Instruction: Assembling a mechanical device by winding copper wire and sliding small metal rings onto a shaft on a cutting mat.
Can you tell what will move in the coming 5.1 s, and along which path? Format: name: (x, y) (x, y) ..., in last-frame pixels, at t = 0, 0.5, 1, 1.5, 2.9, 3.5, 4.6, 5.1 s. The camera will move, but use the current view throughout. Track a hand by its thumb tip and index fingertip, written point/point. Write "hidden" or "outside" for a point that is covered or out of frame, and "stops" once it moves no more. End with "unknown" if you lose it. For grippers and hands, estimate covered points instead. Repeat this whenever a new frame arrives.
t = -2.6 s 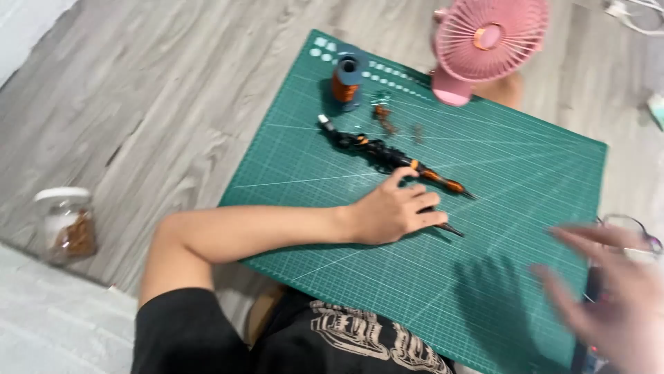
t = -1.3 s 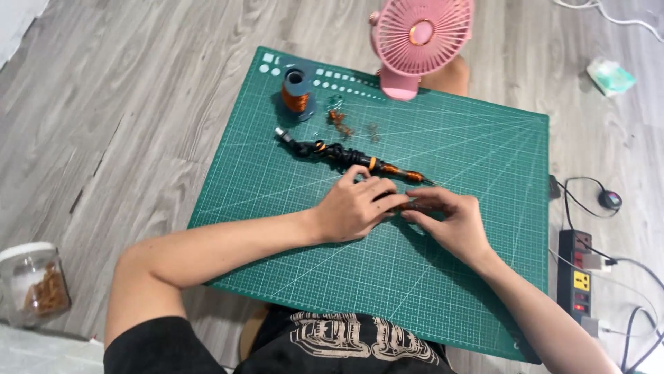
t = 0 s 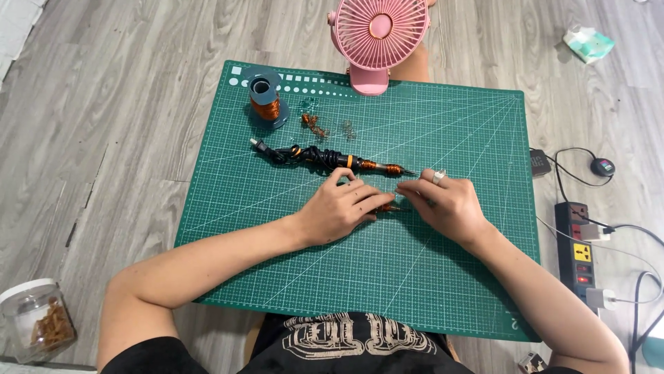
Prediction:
left hand: (382, 215)/(393, 195) (380, 209)/(385, 191) (376, 205)/(381, 191) (375, 207)/(380, 194) (374, 204)/(378, 190) (376, 208)/(383, 193) (377, 208)/(384, 199) (374, 204)/(380, 194)
right hand: (405, 186)/(404, 188) (398, 198)/(392, 194) (389, 210)/(390, 208) (393, 197)/(393, 196) (394, 206)/(394, 207) (393, 206)/(391, 204) (393, 197)/(393, 195) (392, 207)/(386, 209)

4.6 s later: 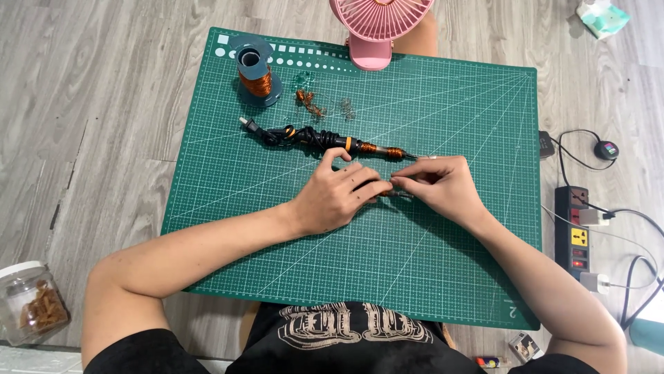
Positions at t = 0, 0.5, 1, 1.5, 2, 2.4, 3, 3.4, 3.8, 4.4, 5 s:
small copper wire coil: (386, 193) (379, 186) (388, 195) (382, 187) (385, 190) (380, 182) (387, 193) (378, 178) (383, 185) (381, 188) (378, 182)
left hand: (380, 193)/(387, 183) (377, 188)/(383, 177) (382, 194)/(390, 185) (376, 188)/(383, 179) (379, 188)/(388, 180) (376, 184)/(382, 173) (381, 191)/(387, 184) (376, 185)/(381, 168) (375, 188)/(382, 177) (375, 189)/(380, 178) (373, 186)/(379, 173)
right hand: (397, 181)/(397, 178) (396, 192)/(389, 193) (398, 179)/(397, 178) (396, 189)/(390, 190) (396, 177)/(393, 177) (390, 193)/(386, 194) (397, 178)/(396, 178) (397, 185)/(388, 184) (392, 193)/(394, 196) (391, 192)/(396, 195) (394, 199)/(392, 207)

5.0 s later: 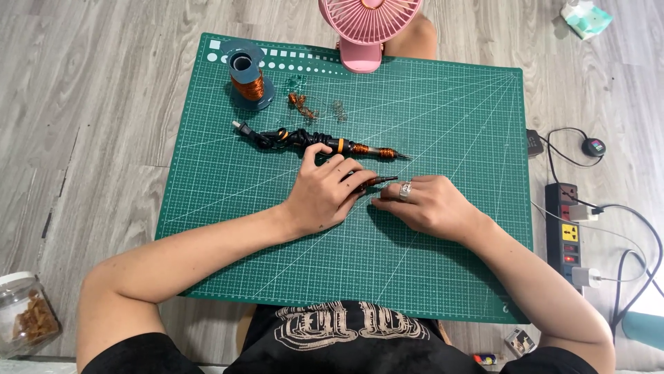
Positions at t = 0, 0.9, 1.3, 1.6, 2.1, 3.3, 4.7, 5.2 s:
small copper wire coil: (371, 182) (372, 183) (374, 184) (381, 186) (392, 190) (368, 176) (379, 193) (374, 185)
left hand: (366, 187)/(372, 173) (365, 184)/(371, 174) (364, 185)/(372, 174) (367, 181)/(373, 180) (375, 187)/(384, 188) (372, 183)/(372, 163) (371, 186)/(372, 182) (375, 195)/(378, 177)
right hand: (387, 199)/(385, 206) (384, 196)/(374, 203) (383, 197)/(374, 205) (392, 187)/(380, 189) (390, 171)/(382, 172) (387, 190)/(383, 196) (386, 187)/(387, 184) (385, 187)/(384, 186)

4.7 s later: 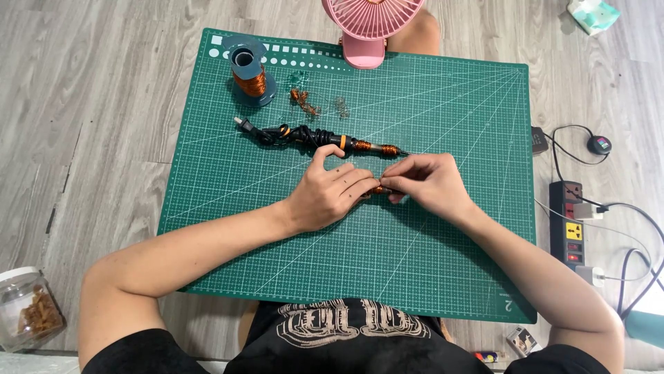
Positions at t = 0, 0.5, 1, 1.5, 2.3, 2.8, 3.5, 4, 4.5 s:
brown-handled tool with metal shaft and copper-wrapped end: (363, 190) (363, 186) (356, 184) (356, 188) (356, 183) (359, 186) (351, 179) (352, 175) (353, 173)
small copper wire coil: (381, 190) (376, 183) (371, 178) (373, 185) (374, 183) (377, 186) (395, 181) (414, 169) (409, 172)
left hand: (373, 184)/(374, 180) (377, 193)/(379, 174) (373, 188)/(378, 167) (369, 192)/(375, 172) (367, 179)/(357, 180) (375, 192)/(368, 169) (367, 186)/(360, 166) (364, 182)/(358, 162) (368, 180)/(360, 161)
right hand: (387, 184)/(388, 181) (387, 184)/(386, 184) (384, 189)/(383, 183) (382, 189)/(384, 187) (368, 191)/(368, 178) (378, 188)/(377, 185) (391, 184)/(391, 179) (408, 172)/(409, 165) (404, 177)/(404, 168)

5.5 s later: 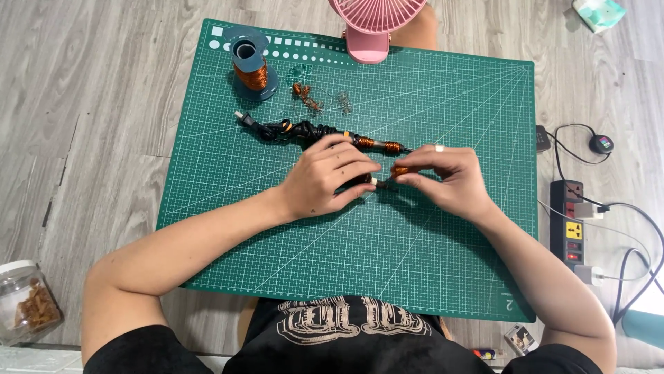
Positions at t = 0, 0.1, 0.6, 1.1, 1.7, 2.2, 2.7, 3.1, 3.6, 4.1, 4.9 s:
small copper wire coil: (400, 170) (395, 175) (383, 188) hidden hidden (375, 204) (372, 203) (373, 211) (377, 208) (380, 202) (443, 119)
left hand: (376, 186)/(377, 168) (380, 188)/(381, 177) (379, 188)/(380, 185) (393, 221)/(383, 211) (386, 221)/(377, 211) (383, 199)/(377, 196) (380, 198)/(376, 194) (383, 202)/(377, 201) (383, 200)/(380, 197) (384, 192)/(375, 191) (387, 195)/(379, 168)
right hand: (399, 178)/(397, 165) (394, 183)/(392, 170) (379, 199)/(376, 184) (375, 228)/(373, 218) (374, 224)/(377, 213) (375, 214)/(384, 203) (384, 201)/(378, 201) (378, 216)/(376, 211) (382, 211)/(378, 207) (380, 211)/(384, 195) (438, 119)/(448, 110)

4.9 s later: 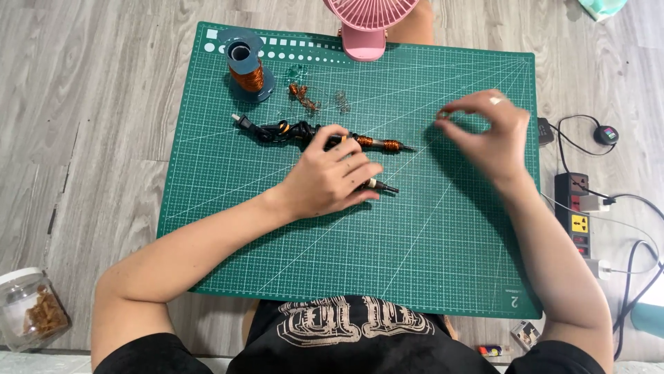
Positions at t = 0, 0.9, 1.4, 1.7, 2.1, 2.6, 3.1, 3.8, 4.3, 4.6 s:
brown-handled tool with metal shaft and copper-wrapped end: (356, 179) (357, 180) (366, 209) (379, 203) (381, 175) (366, 180) (360, 180) (359, 184) (357, 182) (359, 178)
left hand: (386, 194)/(378, 167) (362, 187)/(363, 167) (373, 207)/(376, 224) (371, 214)/(372, 226) (372, 190)/(374, 175) (376, 189)/(382, 157) (374, 188)/(385, 161) (376, 195)/(385, 166) (375, 191)/(384, 162) (370, 182)/(383, 161)
right hand: (437, 117)/(447, 107) (427, 133)/(427, 118) (407, 165)/(403, 146) (395, 211)/(384, 143) (396, 187)/(402, 129) (387, 197)/(396, 128) (396, 179)/(395, 154) (395, 174)/(398, 179) (391, 172)/(394, 180) (397, 171)/(400, 179)

